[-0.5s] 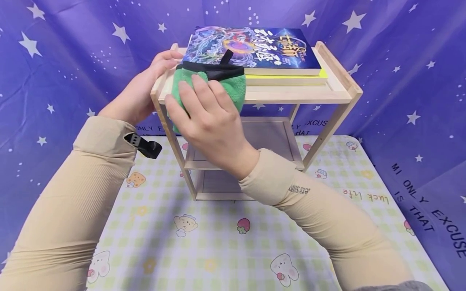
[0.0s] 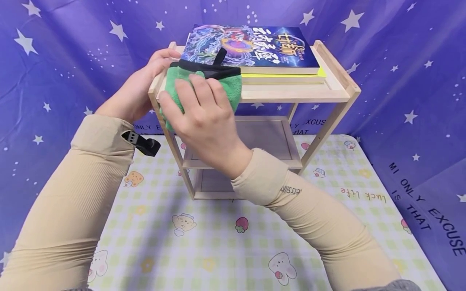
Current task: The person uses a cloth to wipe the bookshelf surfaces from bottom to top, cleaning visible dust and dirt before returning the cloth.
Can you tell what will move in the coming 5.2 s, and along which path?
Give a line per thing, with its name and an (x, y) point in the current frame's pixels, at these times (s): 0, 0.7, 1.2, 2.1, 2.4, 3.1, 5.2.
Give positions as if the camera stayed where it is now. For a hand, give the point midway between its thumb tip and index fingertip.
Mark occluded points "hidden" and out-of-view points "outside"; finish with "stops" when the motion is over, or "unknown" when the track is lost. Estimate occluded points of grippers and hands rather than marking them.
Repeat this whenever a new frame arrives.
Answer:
green cloth with black trim: (202, 91) (212, 93) (236, 94) (279, 95) (289, 95) (314, 96) (287, 96)
right hand: (171, 96) (188, 95) (210, 96) (253, 96) (265, 96) (288, 97) (262, 99)

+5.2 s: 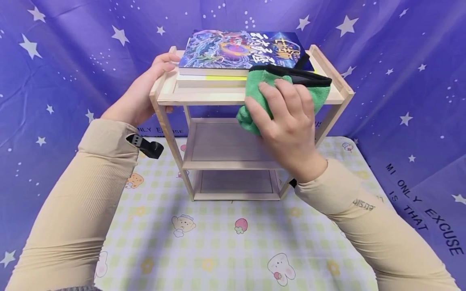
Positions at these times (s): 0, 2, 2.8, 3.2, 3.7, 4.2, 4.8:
green cloth with black trim: (282, 98) (211, 101) (218, 116) (240, 124) (273, 143) (278, 170) (267, 195)
left hand: (184, 62) (181, 60) (183, 62) (184, 61) (179, 51) (168, 63) (158, 99)
right hand: (259, 101) (188, 110) (207, 136) (228, 147) (265, 163) (273, 185) (266, 208)

